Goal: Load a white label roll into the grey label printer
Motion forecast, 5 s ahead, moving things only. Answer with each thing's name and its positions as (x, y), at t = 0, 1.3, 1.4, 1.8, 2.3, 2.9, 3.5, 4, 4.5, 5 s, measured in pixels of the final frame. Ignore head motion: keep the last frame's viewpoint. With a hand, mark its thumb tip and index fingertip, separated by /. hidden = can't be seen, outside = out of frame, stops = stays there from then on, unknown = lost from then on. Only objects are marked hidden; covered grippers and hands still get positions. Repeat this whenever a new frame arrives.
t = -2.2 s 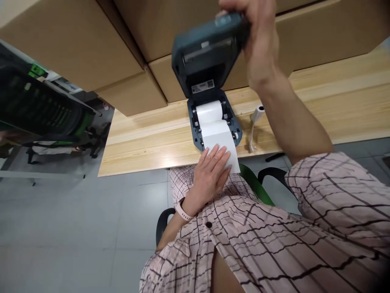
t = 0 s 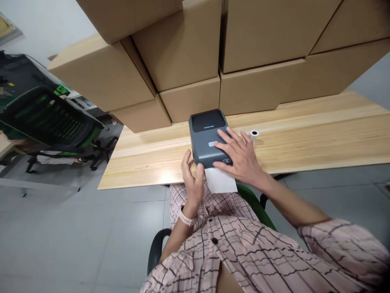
grey label printer with hinged lid: (210, 138) (204, 111) stops
large white label roll: (209, 135) (209, 135) (209, 135) (208, 136) (241, 110) (232, 120) stops
small white paper roll: (254, 135) (254, 135) (254, 135) (254, 135) (254, 135) (254, 135) (274, 128) (210, 142) stops
left hand: (197, 165)/(189, 154) (196, 142)/(192, 135) (196, 143)/(193, 134) (195, 143)/(197, 137) (196, 143)/(198, 136) (195, 143)/(197, 138) (196, 143)/(197, 136) (196, 143)/(197, 135) (196, 143)/(197, 135) (199, 138)/(196, 134)
right hand: (213, 163)/(213, 146) (206, 78)/(219, 39) (205, 84)/(213, 52) (202, 145)/(198, 131) (239, 112)/(232, 83) (232, 121)/(234, 101) (263, 128)/(254, 127) (205, 146)/(200, 139) (210, 156)/(200, 149) (211, 167)/(201, 157)

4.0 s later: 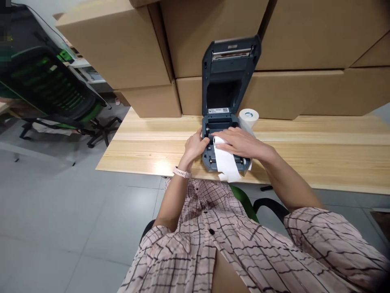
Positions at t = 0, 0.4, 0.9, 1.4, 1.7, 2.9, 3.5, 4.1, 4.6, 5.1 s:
grey label printer with hinged lid: (222, 109) (222, 109) (222, 109) (222, 109) (222, 109) (222, 109) (223, 106) (224, 137) stops
left hand: (206, 139)/(207, 131) (206, 139)/(207, 131) (210, 135)/(207, 130) (211, 135)/(206, 129) (211, 135)/(206, 129) (211, 136)/(200, 127) (231, 184)/(234, 163) (215, 149)/(201, 131) (218, 151)/(200, 132) (239, 171)/(235, 177)
right hand: (216, 145)/(210, 136) (220, 156)/(210, 147) (220, 168)/(210, 155) (220, 167)/(215, 156) (219, 167)/(214, 157) (219, 169)/(212, 158) (282, 12)/(243, 30) (239, 154)/(247, 130) (237, 154)/(251, 131) (238, 152)/(248, 132)

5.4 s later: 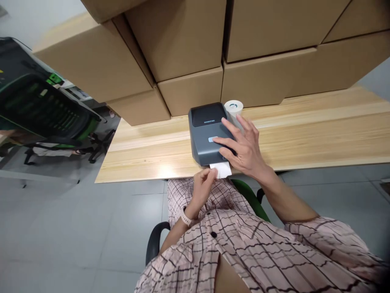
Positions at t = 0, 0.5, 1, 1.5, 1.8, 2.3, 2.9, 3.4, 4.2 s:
grey label printer with hinged lid: (210, 133) (213, 129) (208, 108) (206, 104) stops
large white label roll: (233, 111) (233, 111) (233, 111) (233, 111) (233, 111) (233, 111) (232, 108) (209, 125) (208, 129)
small white paper roll: (211, 137) (211, 137) (211, 137) (209, 136) (218, 131) (253, 125) stops
left hand: (217, 168)/(219, 179) (188, 150)/(184, 141) (199, 132)/(191, 125) (200, 135)/(190, 124) (195, 138)/(186, 118) (195, 138)/(191, 122) (194, 138)/(189, 121) (194, 137)/(189, 121) (194, 137)/(193, 122)
right hand: (218, 147)/(212, 141) (233, 144)/(222, 122) (222, 23)/(215, 2) (205, 136)/(204, 137) (219, 138)/(201, 127) (254, 129)/(251, 119) (233, 113)/(227, 104) (208, 135)/(202, 125) (209, 172)/(201, 156)

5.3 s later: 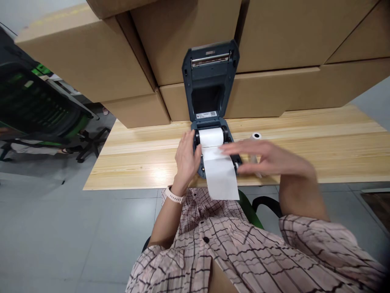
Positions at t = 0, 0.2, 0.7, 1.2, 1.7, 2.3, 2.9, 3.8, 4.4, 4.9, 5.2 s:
grey label printer with hinged lid: (210, 113) (210, 113) (216, 135) (213, 144) (214, 145) (215, 146) (215, 146) (212, 118) (210, 115) stops
large white label roll: (211, 138) (211, 138) (211, 138) (211, 138) (211, 138) (211, 138) (211, 138) (211, 138) (210, 138) (224, 133) (251, 107)
left hand: (201, 146)/(199, 132) (238, 181)/(236, 160) (214, 205)/(225, 199) (204, 155)/(188, 142) (206, 161)/(191, 147) (228, 192)/(222, 202) (187, 170)/(184, 160) (190, 133)/(187, 128) (196, 145)/(194, 136) stops
right hand: (232, 172)/(217, 156) (254, 51)/(243, 43) (268, 113)/(231, 96) (230, 159)/(241, 131) (228, 160)/(236, 134) (224, 161)/(216, 153) (255, 157)/(245, 139) (236, 75)/(234, 52) (205, 138)/(200, 129) (229, 146)/(203, 112) (249, 115)/(246, 79)

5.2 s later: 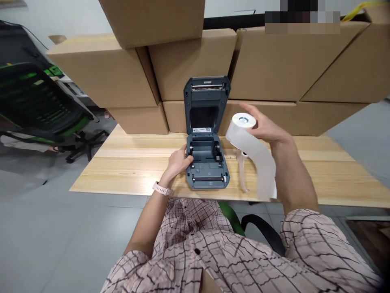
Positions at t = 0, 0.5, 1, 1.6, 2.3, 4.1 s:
large white label roll: (242, 128) (228, 138) stops
small white paper roll: (243, 156) (243, 156) (261, 158) (204, 160) stops
left hand: (190, 157)/(191, 148) (190, 158)/(192, 148) (190, 158)/(192, 148) (191, 158)/(192, 146) (194, 154)/(189, 146) (203, 182)/(182, 156)
right hand: (239, 135)/(238, 105) (231, 144)/(231, 125) (261, 157)/(239, 151) (202, 167)/(193, 153) (205, 176)/(201, 170) unknown

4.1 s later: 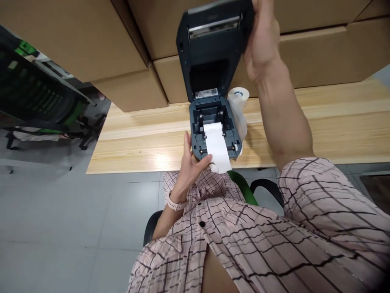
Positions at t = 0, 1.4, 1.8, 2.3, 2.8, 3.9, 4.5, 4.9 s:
grey label printer with hinged lid: hidden (214, 127) (214, 127) (217, 113) (210, 91) stops
large white label roll: (238, 99) (238, 99) (238, 99) (238, 99) (238, 99) (238, 99) (238, 99) (261, 78)
small white paper roll: (213, 129) (213, 129) (213, 129) (213, 129) (213, 129) (273, 119) (264, 126) (264, 126)
left hand: (210, 153)/(185, 129) (227, 160)/(225, 169) (225, 160)/(223, 172) (211, 161)/(215, 175) (196, 125)/(188, 113) (192, 129)/(189, 110) stops

